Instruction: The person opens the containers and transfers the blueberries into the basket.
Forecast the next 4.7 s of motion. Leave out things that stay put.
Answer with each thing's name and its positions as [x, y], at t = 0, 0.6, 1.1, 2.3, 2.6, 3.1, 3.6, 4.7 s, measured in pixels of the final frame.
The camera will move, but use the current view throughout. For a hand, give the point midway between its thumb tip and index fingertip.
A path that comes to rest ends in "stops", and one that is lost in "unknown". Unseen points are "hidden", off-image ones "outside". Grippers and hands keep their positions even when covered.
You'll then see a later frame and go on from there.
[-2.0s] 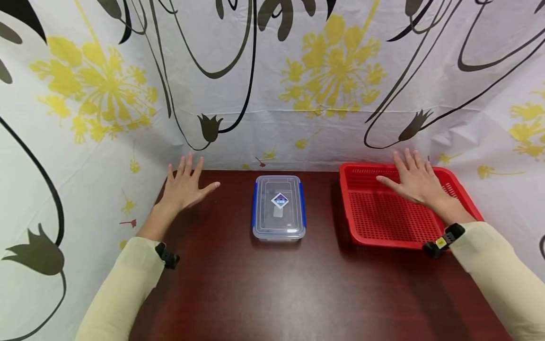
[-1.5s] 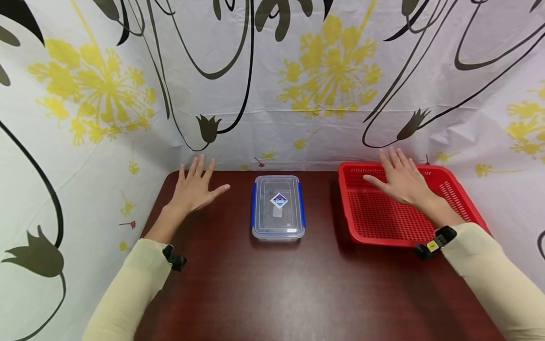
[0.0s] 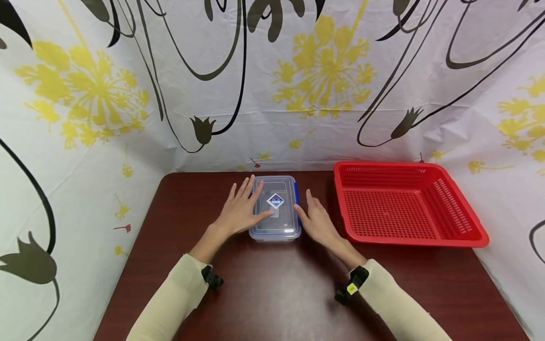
right hand: [307, 197] [304, 200] [303, 201] [308, 203] [299, 196] [278, 195] [274, 199] [273, 200]

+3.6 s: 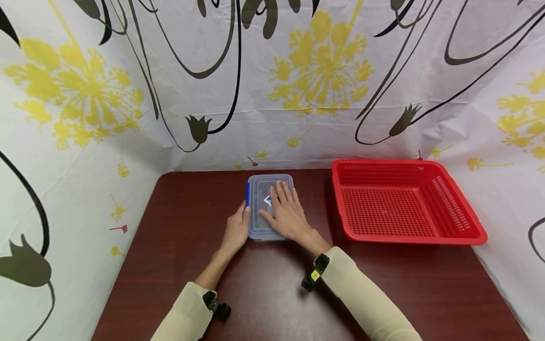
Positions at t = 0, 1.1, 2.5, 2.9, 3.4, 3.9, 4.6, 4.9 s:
clear plastic lid with diamond label: [271, 206] [271, 206] [272, 204] [272, 205] [271, 204] [271, 202] [238, 195] [223, 195]
left hand: [252, 202] [248, 206] [260, 217] [260, 221] [260, 220] [259, 218] [224, 210] [209, 211]
right hand: [271, 199] [271, 199] [290, 209] [292, 219] [292, 220] [291, 217] [258, 210] [242, 211]

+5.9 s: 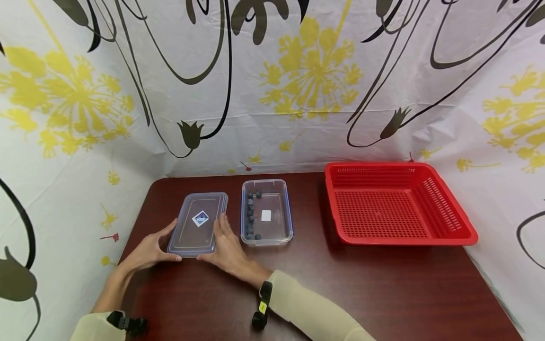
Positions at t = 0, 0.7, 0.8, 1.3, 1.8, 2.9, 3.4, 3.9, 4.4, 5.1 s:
blueberry: [257, 237] [257, 237] [257, 237] [257, 237] [257, 237] [257, 237] [257, 237] [257, 235] [257, 232] [296, 197]
left hand: [184, 238] [188, 243] [188, 244] [186, 237] [194, 225] [242, 218] [252, 223] unknown
right hand: [212, 238] [216, 241] [216, 241] [214, 245] [238, 227] [266, 233] [266, 236] [263, 236] [264, 232] [302, 200]

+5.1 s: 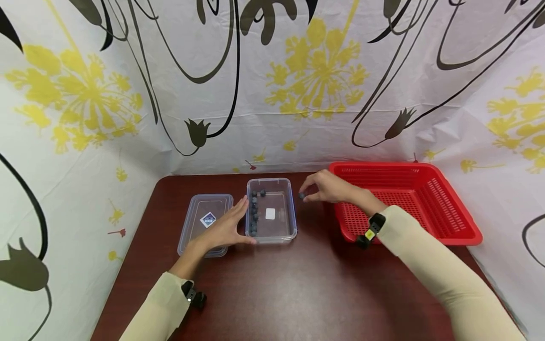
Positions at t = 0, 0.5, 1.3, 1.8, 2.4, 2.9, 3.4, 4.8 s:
blueberry: [301, 196] [339, 179] [359, 194] stops
right hand: [307, 198] [345, 183] [365, 196] [365, 197] [348, 178] [302, 190] [272, 214] [263, 229]

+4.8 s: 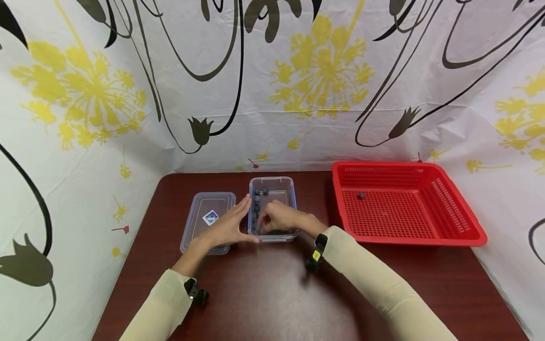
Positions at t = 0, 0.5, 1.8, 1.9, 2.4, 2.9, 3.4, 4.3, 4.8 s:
blueberry: [257, 230] [285, 199] [370, 194] stops
right hand: [266, 228] [291, 202] [377, 196] [378, 197] [376, 190] [340, 182] [293, 199] [268, 225] [262, 228]

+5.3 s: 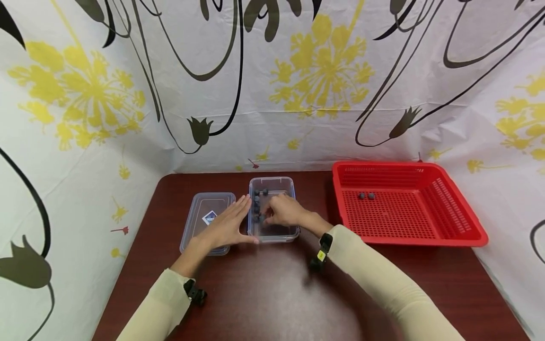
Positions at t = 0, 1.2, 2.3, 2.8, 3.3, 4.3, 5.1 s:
blueberry: [263, 219] [371, 184] [381, 197] stops
right hand: [268, 219] [376, 187] [386, 191] [356, 176] [308, 184] [268, 214] [268, 214]

